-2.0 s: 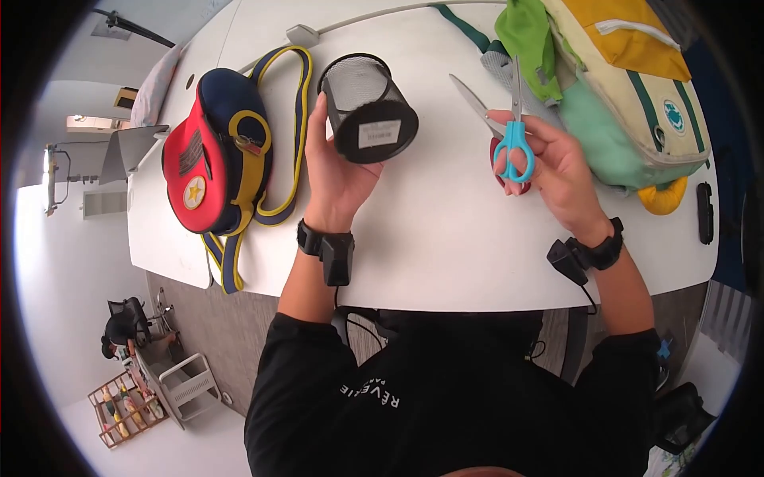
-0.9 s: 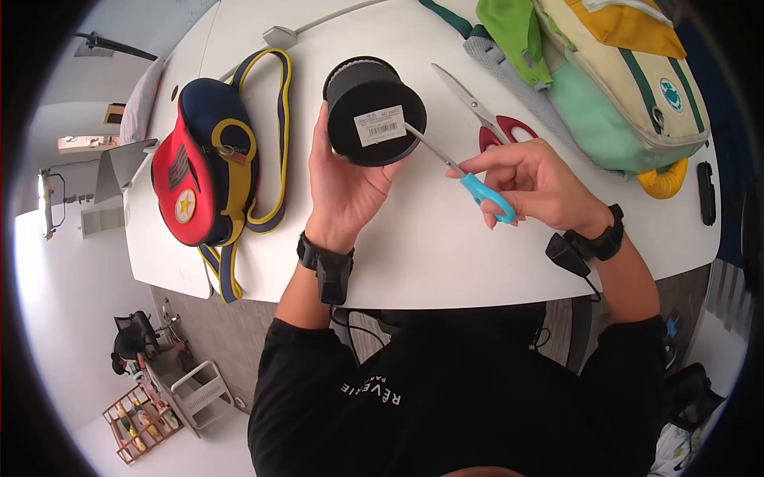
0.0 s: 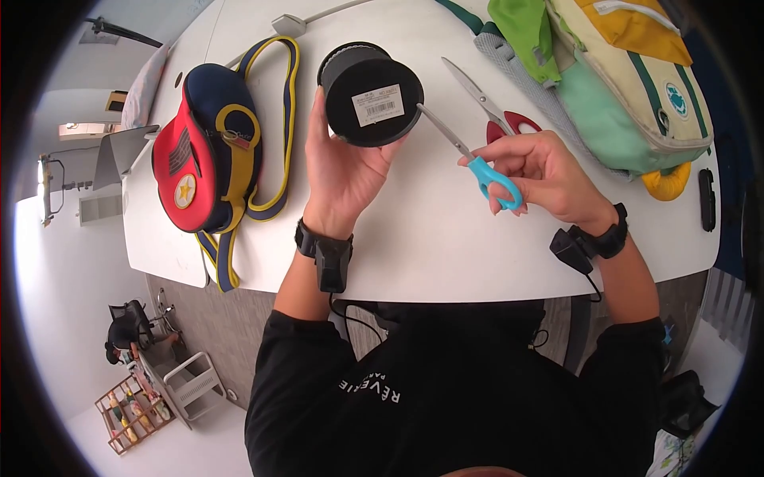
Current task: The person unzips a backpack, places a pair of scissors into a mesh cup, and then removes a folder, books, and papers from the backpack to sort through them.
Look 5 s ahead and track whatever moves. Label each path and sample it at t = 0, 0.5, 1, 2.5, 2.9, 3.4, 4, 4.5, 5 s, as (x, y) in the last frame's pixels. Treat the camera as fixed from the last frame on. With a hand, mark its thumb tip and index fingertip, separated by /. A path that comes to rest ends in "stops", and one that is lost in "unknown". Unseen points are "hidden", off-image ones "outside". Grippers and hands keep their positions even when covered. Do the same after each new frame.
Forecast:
black mesh pen cup: (367, 93) (367, 93) (365, 92) (407, 95) (406, 96) (416, 105) (431, 113) (411, 102) (407, 98)
small blue-handled scissors: (475, 162) (479, 160) (506, 159) (510, 108) (509, 95) (507, 103) (483, 103) (401, 86) (401, 86)
right hand: (491, 187)/(466, 160) (497, 185)/(467, 154) (530, 187)/(478, 129) (525, 127)/(507, 98) (567, 113)/(515, 92) (577, 88)/(510, 83) (565, 101)/(514, 89) (531, 124)/(523, 93) (517, 158)/(506, 115)

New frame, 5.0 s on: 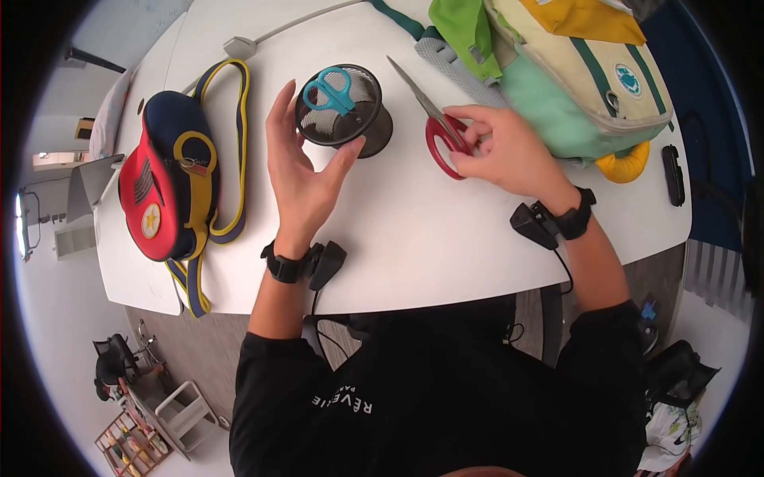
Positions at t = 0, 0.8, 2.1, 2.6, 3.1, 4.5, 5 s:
large red-handled scissors: (437, 116) (443, 128) (439, 131) (444, 126) (447, 124) (460, 110) (452, 137)
right hand: (462, 159)/(449, 117) (459, 190)/(414, 144) (454, 166)/(416, 140) (507, 105)/(431, 157) (510, 107)/(426, 152) (507, 115)/(428, 136) (476, 154)/(429, 161)

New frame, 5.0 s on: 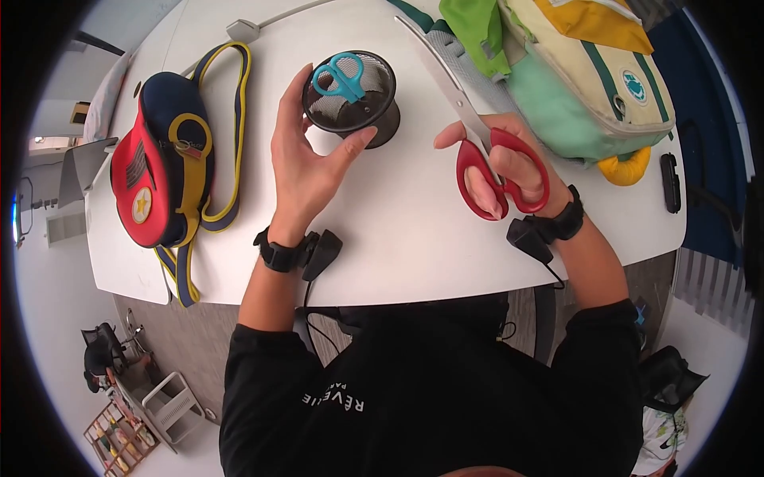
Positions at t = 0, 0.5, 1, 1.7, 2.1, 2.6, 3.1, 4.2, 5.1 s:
large red-handled scissors: (473, 124) (460, 131) (456, 130) (461, 110) (463, 108) (465, 117) (460, 116) (446, 107) (485, 97)
right hand: (490, 145)/(437, 151) (494, 124)/(436, 160) (477, 129)/(440, 173) (459, 175)/(418, 129) (472, 167)/(421, 127) (460, 155)/(429, 140) (474, 138)/(428, 130) (457, 144)/(433, 103) (471, 126)/(442, 115)

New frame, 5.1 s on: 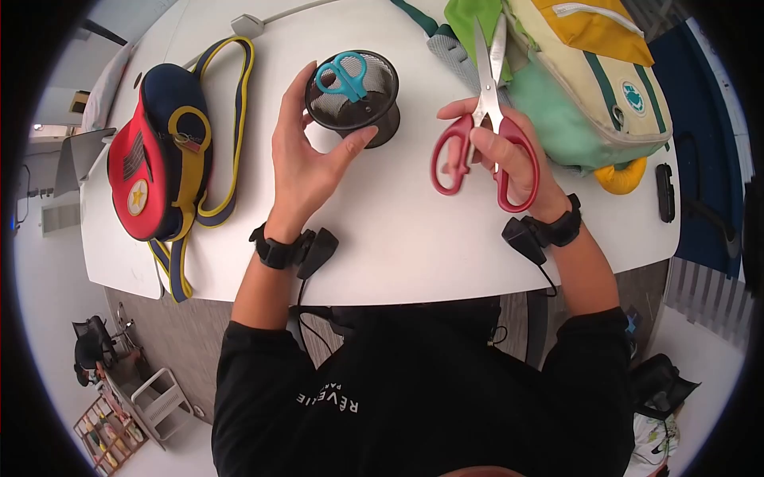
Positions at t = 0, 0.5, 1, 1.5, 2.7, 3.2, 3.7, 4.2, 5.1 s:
large red-handled scissors: (488, 103) (463, 117) (461, 90) (475, 100) (456, 105) (470, 88) outside outside (347, 58)
right hand: (473, 130)/(444, 119) (458, 159)/(434, 114) (455, 146)/(433, 86) (449, 163)/(443, 105) (458, 143)/(460, 94) (478, 169)/(477, 118) unknown

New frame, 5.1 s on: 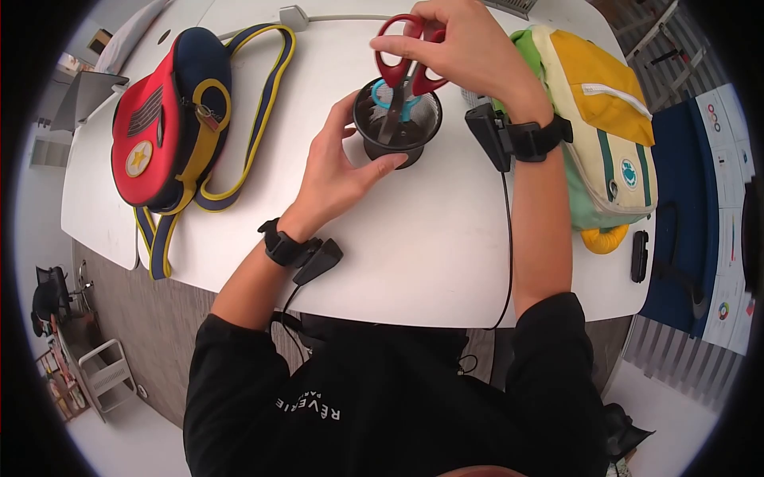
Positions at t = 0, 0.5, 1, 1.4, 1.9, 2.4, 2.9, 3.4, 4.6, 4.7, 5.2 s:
large red-handled scissors: (401, 86) (421, 98) (421, 98) (421, 98) (421, 98) (421, 98) (421, 98) (421, 98) (421, 98) (421, 98) (419, 82)
left hand: (404, 160)/(368, 90) (309, 181)/(255, 126) (299, 380)/(301, 379) (279, 354)/(275, 353) (288, 365)/(285, 362) (293, 364)/(292, 361) (296, 355)/(297, 351) (297, 366)/(299, 362) (354, 156)/(331, 94) (382, 158)/(345, 70) (380, 160)/(364, 104)
right hand: (382, 44)/(410, 56) (420, 24)/outside outside outside (465, 2)/outside (464, 3)/outside (476, 7)/outside (521, 1)/outside (466, 74)/(484, 35) (460, 69)/(479, 28) (406, 58)/(415, 30)

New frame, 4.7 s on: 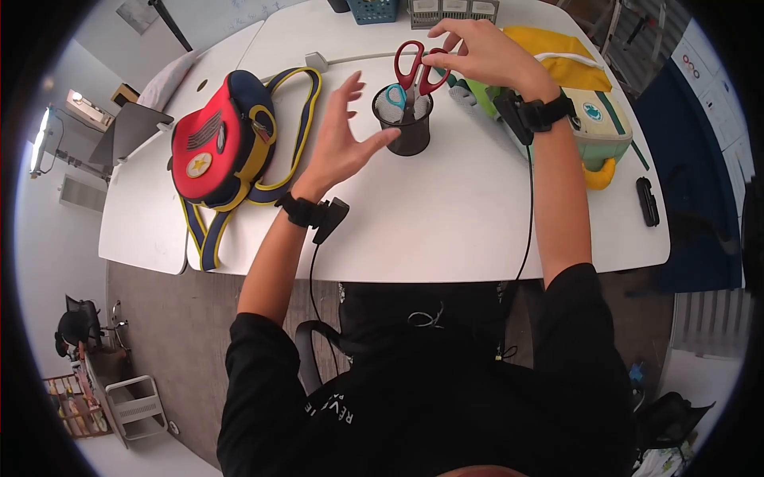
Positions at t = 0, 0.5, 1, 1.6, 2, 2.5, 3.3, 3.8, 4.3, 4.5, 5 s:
black mesh pen cup: (403, 120) (406, 119) (404, 116) (396, 107) (408, 22) (408, 26) (418, 27) stops
large red-handled scissors: (413, 92) (415, 92) (430, 13) stops
red and navy backpack: (223, 142) (223, 142) (223, 142) (223, 142) (223, 142) (223, 142) (223, 142) (256, 134) (349, 94) stops
left hand: (392, 128)/(361, 76) (394, 141)/(378, 106) (379, 145)/(376, 143) (381, 148)/(377, 147) (378, 146)/(374, 147) (378, 149)/(373, 149) (267, 138)/(249, 117) (306, 132)/(299, 126) (421, 107)/(412, 90) (406, 97)/(397, 84) (420, 93)/(414, 69)
right hand: (428, 62)/(437, 38) (397, 67)/(401, 51) (429, 59)/(444, 35) (390, 116)/(410, 103) (397, 24)/(417, 16) (403, 35)/(413, 15) (436, 68)/(443, 64) (416, 50)/(419, 39) (434, 74)/(426, 63) (434, 85)/(431, 75) (433, 83)/(440, 84)

